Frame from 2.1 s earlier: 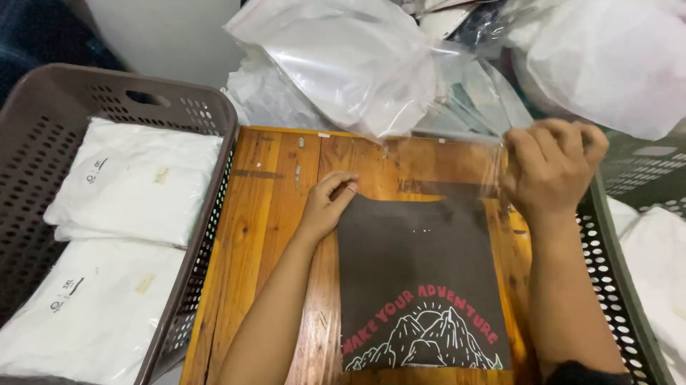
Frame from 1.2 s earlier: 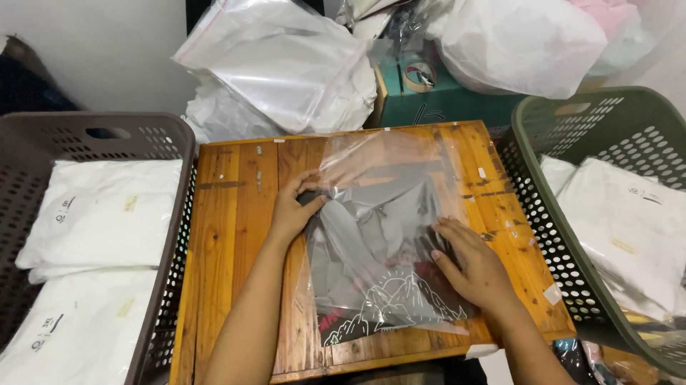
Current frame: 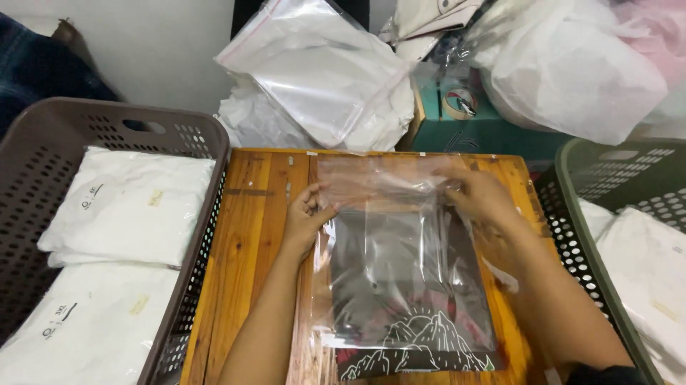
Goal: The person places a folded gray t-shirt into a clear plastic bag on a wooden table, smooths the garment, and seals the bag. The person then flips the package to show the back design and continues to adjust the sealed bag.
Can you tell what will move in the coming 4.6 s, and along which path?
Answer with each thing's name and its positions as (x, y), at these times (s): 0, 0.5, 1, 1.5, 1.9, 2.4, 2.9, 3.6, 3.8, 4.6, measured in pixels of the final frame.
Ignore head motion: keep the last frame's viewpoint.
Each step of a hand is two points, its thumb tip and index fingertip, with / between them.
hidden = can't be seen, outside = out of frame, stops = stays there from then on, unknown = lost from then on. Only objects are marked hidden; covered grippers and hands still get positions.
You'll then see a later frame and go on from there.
clear plastic bag: (391, 251) (395, 239) (393, 234) (394, 257) (390, 275) (436, 286) (410, 288) (373, 322) (350, 315) (320, 294)
clear plastic bag: (493, 267) (406, 48) (352, 78) (365, 99) (365, 99) hidden hidden hidden hidden hidden
left hand: (337, 208)/(326, 184) (336, 203)/(333, 187) (337, 203)/(335, 186) (344, 214)/(339, 191) (347, 217)/(342, 185) (371, 254)/(366, 214) (353, 365)/(362, 299) outside/(448, 372) outside/(425, 357) (361, 378)/(362, 342)
right hand: (444, 189)/(437, 175) (415, 8)/outside (385, 54)/(388, 41) (421, 200)/(420, 181) (438, 209)/(438, 204) (508, 252)/(512, 245) (514, 285)/(522, 263) (473, 346)/(474, 324) (448, 384)/(447, 350) (446, 272)/(463, 269)

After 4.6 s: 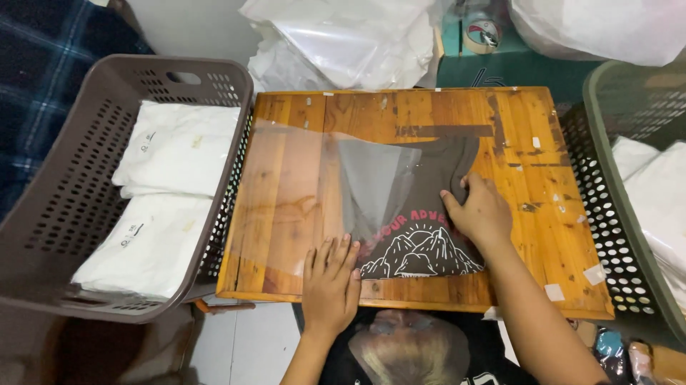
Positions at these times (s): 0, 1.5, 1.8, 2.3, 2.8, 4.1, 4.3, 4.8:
folded gray printed t-shirt: (409, 209) (496, 266) (481, 271) (455, 269) (463, 261) (458, 223) (461, 218) (452, 217)
clear plastic bag: (322, 201) (309, 187) (313, 186) (320, 170) (333, 168) stops
left hand: (356, 271)/(358, 243) (353, 259)/(352, 251) (345, 254)/(345, 256) (353, 235)/(347, 220) (365, 237)/(366, 222) (360, 258)/(344, 239) (359, 264)/(341, 243) (352, 261)/(351, 256)
right hand: (445, 192)/(464, 191) (461, 201)/(458, 193) (433, 228)/(421, 220) (395, 238)/(385, 229) (407, 211)/(408, 196) (406, 278)/(400, 257) (412, 275)/(398, 257) (398, 269)/(383, 250)

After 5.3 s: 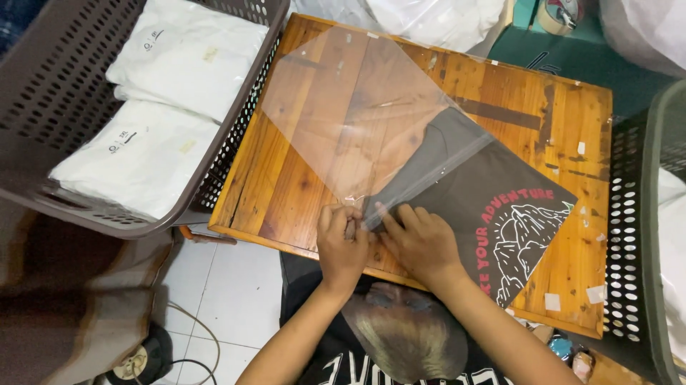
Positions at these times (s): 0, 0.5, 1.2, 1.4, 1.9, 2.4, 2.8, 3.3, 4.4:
folded gray printed t-shirt: (472, 203) (467, 200) (467, 196) (465, 195) (461, 194) (456, 197) (455, 198) (445, 196) (426, 195)
clear plastic bag: (370, 126) (370, 123) (373, 121) (373, 119) (371, 117) (370, 117) (370, 114) (366, 109) (393, 100)
left hand: (358, 224)/(360, 219) (358, 218)/(358, 218) (357, 215)/(359, 212) (354, 209)/(354, 208) (345, 205)/(341, 204) (348, 201)/(342, 191) (346, 207)/(348, 215) (345, 205)/(347, 207) (338, 177)/(323, 161)
right hand: (383, 232)/(387, 217) (370, 224)/(377, 221) (368, 232)/(361, 202) (371, 234)/(362, 199) (369, 231)/(355, 197) (365, 225)/(350, 189) (365, 229)/(348, 192) (382, 238)/(372, 201) (447, 109)/(448, 105)

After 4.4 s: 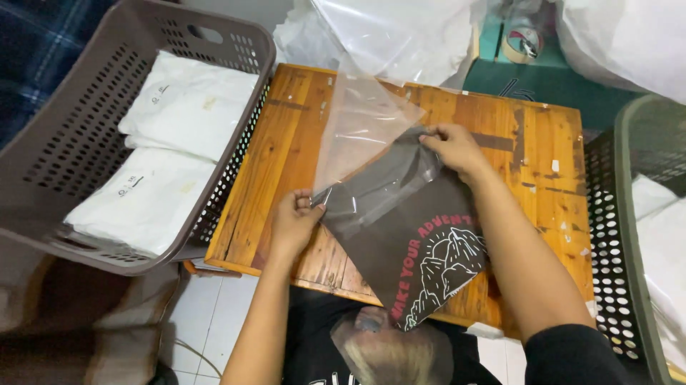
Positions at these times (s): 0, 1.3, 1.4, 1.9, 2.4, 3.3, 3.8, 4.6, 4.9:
folded gray printed t-shirt: (407, 219) (418, 227) (415, 225) (417, 228) (420, 227) (424, 226) (426, 224) (417, 223) (408, 222)
left hand: (323, 207)/(310, 193) (351, 208)/(336, 186) (351, 202)/(340, 183) (355, 189)/(355, 185) (347, 189)/(349, 180) (348, 190)/(345, 191) (357, 206)/(355, 193) (336, 214)/(320, 179) (329, 218)/(308, 188)
right hand: (420, 139)/(421, 135) (360, 224)/(348, 188) (363, 221)/(348, 186) (368, 199)/(368, 178) (376, 196)/(369, 176) (372, 193)/(372, 177) (366, 195)/(373, 188) (354, 232)/(363, 191) (470, 173)/(481, 162)

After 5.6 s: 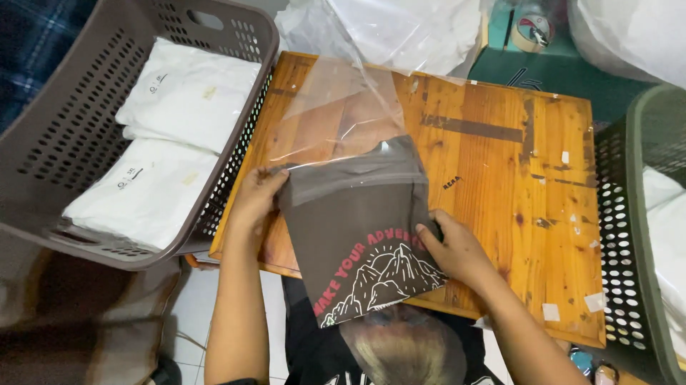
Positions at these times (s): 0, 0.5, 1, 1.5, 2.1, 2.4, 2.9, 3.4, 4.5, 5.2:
folded gray printed t-shirt: (362, 230) (363, 231) (358, 234) (354, 218) (352, 203) (346, 202) (349, 210) (359, 217) (323, 176) (334, 198)
clear plastic bag: (343, 118) (336, 132) (336, 132) (336, 132) (331, 132) (324, 135) (322, 142) (334, 150) (315, 151) (320, 160)
left hand: (292, 170)/(279, 167) (287, 256)/(285, 277) (333, 304)/(323, 320) (334, 288)/(345, 291) (335, 218)/(337, 207) (340, 204)/(333, 182) (346, 225)/(335, 194) (352, 242)/(352, 237) (365, 247)/(346, 254) (359, 238)/(336, 217)
right hand: (418, 232)/(422, 226) (433, 248)/(457, 237) (383, 295)/(405, 244) (404, 280)/(387, 251) (414, 248)/(396, 231) (402, 245)/(392, 232) (403, 258)/(397, 239) (407, 272)/(408, 250) (362, 215)/(356, 200) (386, 255)/(374, 230)

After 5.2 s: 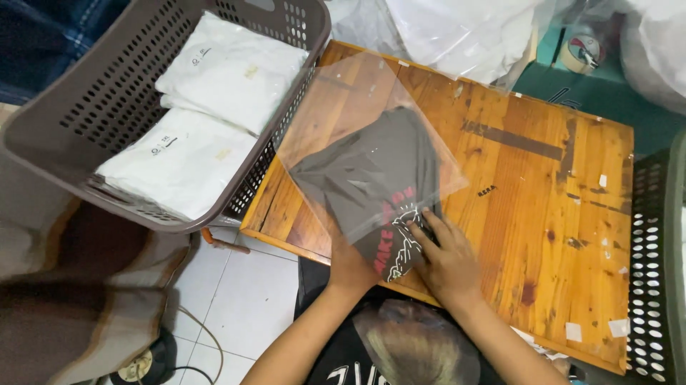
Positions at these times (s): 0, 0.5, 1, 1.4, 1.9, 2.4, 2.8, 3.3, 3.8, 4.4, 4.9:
folded gray printed t-shirt: (375, 187) (364, 167) (423, 209) (420, 178) (411, 152) (404, 143) (408, 148) (412, 151) (413, 153) (412, 168) (426, 189)
clear plastic bag: (367, 148) (367, 147) (431, 183) (426, 178) (414, 163) (413, 164) (416, 166) (418, 171) (415, 174) (415, 186) (430, 207)
left hand: (399, 229)/(377, 205) (406, 235)/(388, 205) (431, 273)/(438, 234) (429, 275)/(435, 253) (431, 275)/(429, 255) (430, 278)/(430, 253) (430, 279)/(430, 252) (426, 280)/(422, 260) (376, 247)/(350, 225) (383, 290)/(375, 268) (333, 158)/(320, 159)
right hand: (415, 251)/(409, 224) (396, 226)/(391, 202) (442, 281)/(437, 256) (440, 234)/(426, 211) (435, 213)/(405, 178) (409, 201)/(390, 175) (411, 213)/(440, 179) (408, 219)/(408, 181) (408, 206)/(396, 184) (389, 246)/(376, 208) (406, 285)/(398, 251)

